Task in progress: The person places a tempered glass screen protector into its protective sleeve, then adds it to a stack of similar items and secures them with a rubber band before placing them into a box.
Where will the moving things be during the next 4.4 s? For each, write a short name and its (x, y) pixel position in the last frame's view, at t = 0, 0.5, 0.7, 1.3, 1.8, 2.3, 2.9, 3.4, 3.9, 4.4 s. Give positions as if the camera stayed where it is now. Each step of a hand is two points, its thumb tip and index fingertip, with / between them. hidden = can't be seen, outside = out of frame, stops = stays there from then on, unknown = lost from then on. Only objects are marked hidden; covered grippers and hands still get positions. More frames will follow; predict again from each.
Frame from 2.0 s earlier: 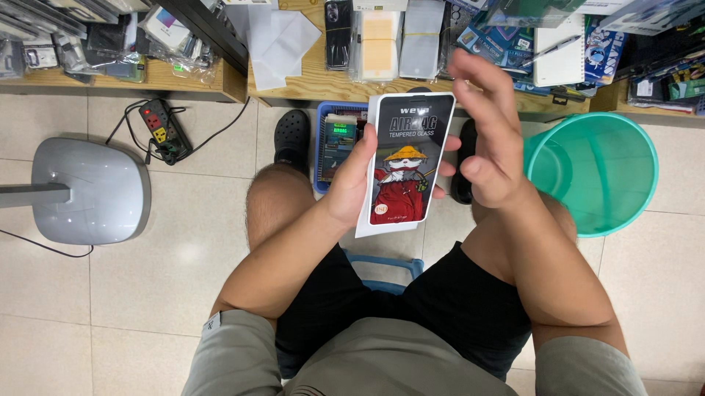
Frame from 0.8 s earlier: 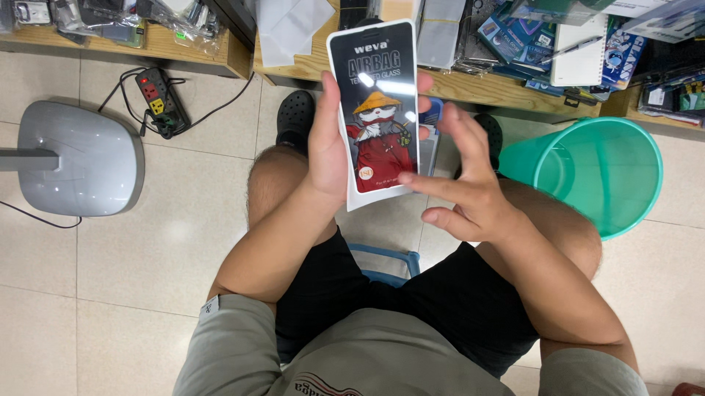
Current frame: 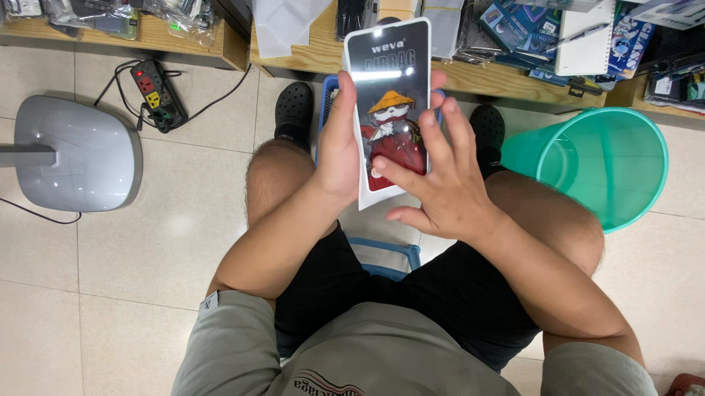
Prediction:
Weva tempered glass screen protector: (390, 110) (379, 106) (377, 102) (368, 100) (418, 138) (431, 150) (434, 155) (401, 124) (378, 105) (454, 119)
white translucent protective sleeve: (377, 197) (375, 194) (367, 195) (370, 193) (390, 215) (397, 110) (413, 114) (369, 207) (367, 194) (433, 126)
left hand: (341, 73)/(433, 78) (327, 69)/(417, 65) (323, 69)/(416, 64) (311, 72)/(404, 57) (372, 107)/(450, 108) (397, 126)/(444, 114) (414, 129)/(446, 108) (361, 86)/(433, 89) (327, 63)/(419, 69) (440, 154)/(451, 92)
right hand: (391, 220)/(375, 163) (403, 211)/(394, 151) (378, 233)/(364, 179) (394, 227)/(380, 170) (415, 216)/(404, 150) (453, 180)/(481, 90) (432, 182)/(447, 99) (383, 228)/(365, 164) (405, 244)/(379, 192) (447, 195)/(459, 128)

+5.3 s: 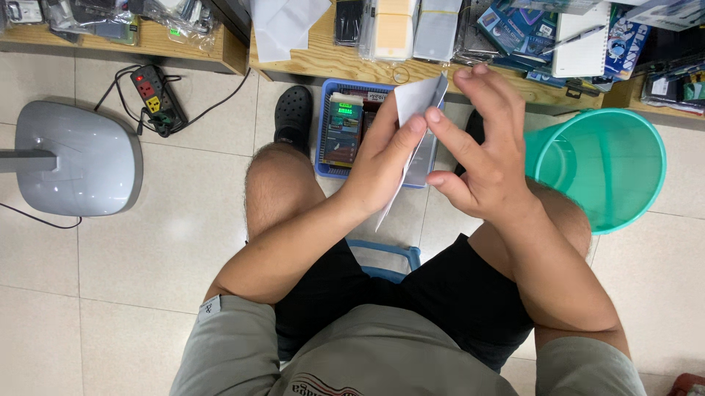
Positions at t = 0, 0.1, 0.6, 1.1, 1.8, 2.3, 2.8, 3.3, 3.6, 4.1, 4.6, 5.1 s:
Weva tempered glass screen protector: (425, 137) (411, 144) (410, 138) (380, 118) (364, 108) (400, 149) (426, 176) (417, 121) (466, 72) (516, 79) (510, 89) (516, 118)
white translucent protective sleeve: (412, 110) (406, 105) (390, 144) (369, 178) (363, 197) (377, 234) (388, 246) (374, 102) (403, 112) (397, 108) (403, 118) (405, 118)
left hand: (421, 118)/(431, 82) (411, 107)/(425, 79) (403, 100)/(413, 94) (337, 65)/(402, 76) (314, 58)/(398, 60) (371, 91)/(435, 110) (400, 124)/(436, 123) (393, 102)/(410, 75) (389, 117)/(401, 78) (382, 80)/(388, 94) (392, 84)/(400, 96) (396, 89)/(400, 106)
right hand: (437, 184)/(428, 112) (428, 186)/(418, 116) (410, 204)/(397, 143) (385, 231)/(371, 188) (418, 237)/(399, 190) (452, 265)/(423, 207) (515, 197)/(495, 119) (404, 162)/(471, 76) (438, 144)/(510, 54) (556, 116)/(506, 81) (549, 116)/(481, 91) (552, 150)/(470, 118)

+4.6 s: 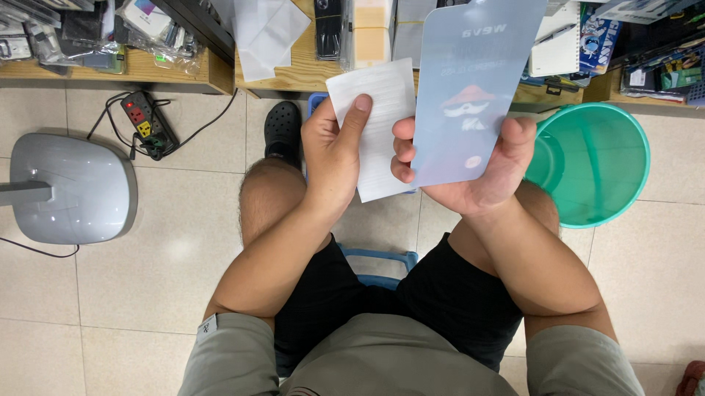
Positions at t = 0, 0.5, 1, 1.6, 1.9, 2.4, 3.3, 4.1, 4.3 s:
Weva tempered glass screen protector: (471, 97) (477, 124) (478, 106) (478, 111) (479, 111) (479, 98) (475, 96) (425, 103) (413, 107)
white translucent protective sleeve: (377, 130) (378, 129) (379, 126) (380, 130) (378, 136) (382, 136) (384, 136) (367, 140) (370, 162)
left hand: (363, 98)/(372, 109) (366, 103)/(373, 118) (365, 100)/(375, 108) (364, 104)/(372, 117) (364, 107)/(373, 116) (370, 108)/(378, 119) (372, 108)/(380, 117) (358, 101)/(364, 101) (361, 108)/(357, 87)
right hand: (511, 119)/(444, 100) (515, 153)/(434, 127) (515, 135)/(447, 113) (513, 138)/(441, 129) (513, 136)/(439, 134) (523, 117)/(437, 123) (523, 112)/(431, 112) (414, 164)/(466, 75) (399, 159)/(469, 82)

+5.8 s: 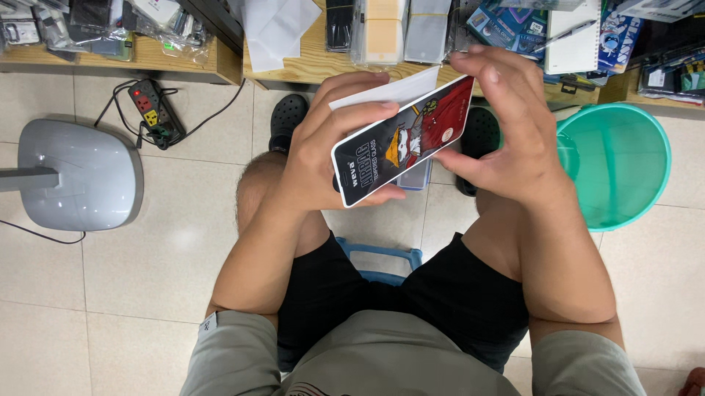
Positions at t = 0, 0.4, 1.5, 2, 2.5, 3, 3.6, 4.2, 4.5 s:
Weva tempered glass screen protector: (405, 139) (409, 143) (418, 137) (415, 139) (414, 140) (419, 136) (428, 135) (424, 124) (421, 117)
white translucent protective sleeve: (391, 90) (398, 100) (400, 100) (405, 111) (404, 114) (402, 145) (400, 179) (360, 169) (371, 176)
left hand: (410, 194)/(390, 108) (410, 200)/(395, 117) (393, 177)/(362, 104) (396, 185)/(369, 126) (396, 187)/(371, 128) (389, 178)/(364, 110) (388, 178)/(364, 83) (393, 170)/(362, 72) (390, 164)/(356, 56)
right hand: (426, 146)/(486, 73) (423, 150)/(483, 75) (455, 158)/(532, 107) (449, 152)/(513, 96) (444, 149)/(509, 93) (457, 164)/(560, 110) (466, 178)/(585, 130) (460, 166)/(552, 101) (452, 163)/(534, 89)

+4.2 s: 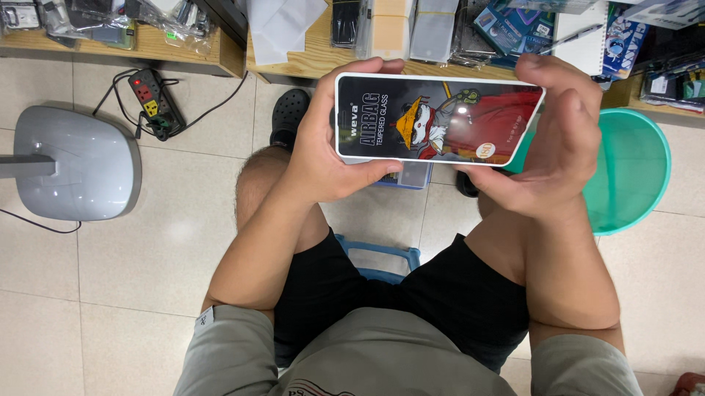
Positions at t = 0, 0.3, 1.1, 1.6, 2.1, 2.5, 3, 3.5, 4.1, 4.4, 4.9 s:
Weva tempered glass screen protector: (436, 119) (434, 112) (588, 63) (536, 60) (512, 57) (518, 57) (508, 61) (510, 87) (439, 117) (422, 137) (397, 147)
white translucent protective sleeve: (369, 163) (380, 171) (386, 143) (410, 112) (412, 118) (411, 116) (418, 116) (439, 147) (408, 163) (404, 164) (397, 147)
left hand: (402, 165)/(374, 64) (400, 159)/(368, 48) (397, 114)/(374, 65) (411, 105)/(411, 95) (417, 117)/(426, 103) (417, 117)/(420, 104) (420, 121)/(428, 117) (434, 142)/(430, 100) (424, 131)/(415, 95) (422, 129)/(411, 93) (406, 108)/(389, 81)
right hand: (469, 164)/(571, 99) (462, 160)/(552, 86) (497, 136)/(520, 41) (485, 133)/(458, 74) (445, 121)/(460, 61) (433, 122)/(463, 60) (433, 121)/(469, 62) (614, 91)/(646, 3) (516, 81)/(499, 49) (482, 91)/(465, 82) (432, 124)/(428, 102)

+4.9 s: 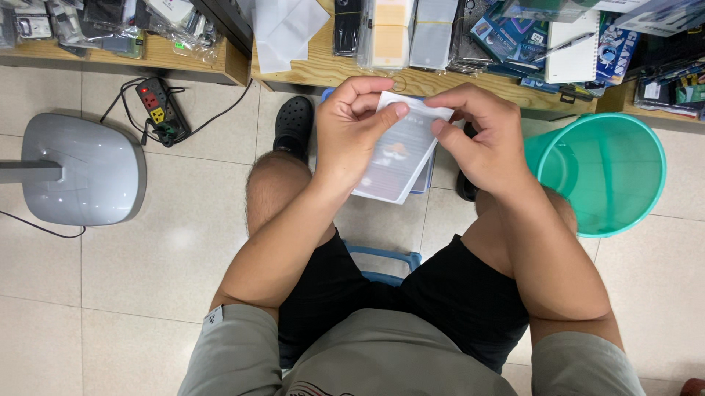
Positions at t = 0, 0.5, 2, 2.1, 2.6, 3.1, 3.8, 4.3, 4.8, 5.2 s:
Weva tempered glass screen protector: (399, 150) (405, 119) (411, 148) (411, 148) (411, 148) (411, 148) (419, 140) (399, 143) (361, 148) (297, 156)
white translucent protective sleeve: (399, 150) (405, 117) (411, 148) (411, 148) (411, 148) (411, 148) (419, 140) (399, 142) (361, 146) (296, 153)
stack of sleeved screen protectors: (425, 153) (425, 153) (425, 153) (425, 153) (425, 153) (425, 153) (406, 99) (371, 67) (253, 246) (235, 213)
left hand: (408, 108)/(392, 82) (386, 79)/(371, 56) (392, 94)/(389, 74) (392, 96)/(389, 78) (399, 100)/(397, 85) (400, 102)/(400, 90) (400, 101)/(400, 86) (404, 119)/(335, 25) (322, 236)/(249, 157) (252, 138)/(310, 112)
right hand: (433, 123)/(429, 102) (423, 95)/(432, 75) (393, 164)/(422, 138) (393, 165)/(423, 138) (394, 166)/(432, 134) (396, 164)/(432, 135) (411, 157)/(429, 138) (359, 94)/(371, 48) (261, 223)/(283, 165) (293, 223)/(311, 143)

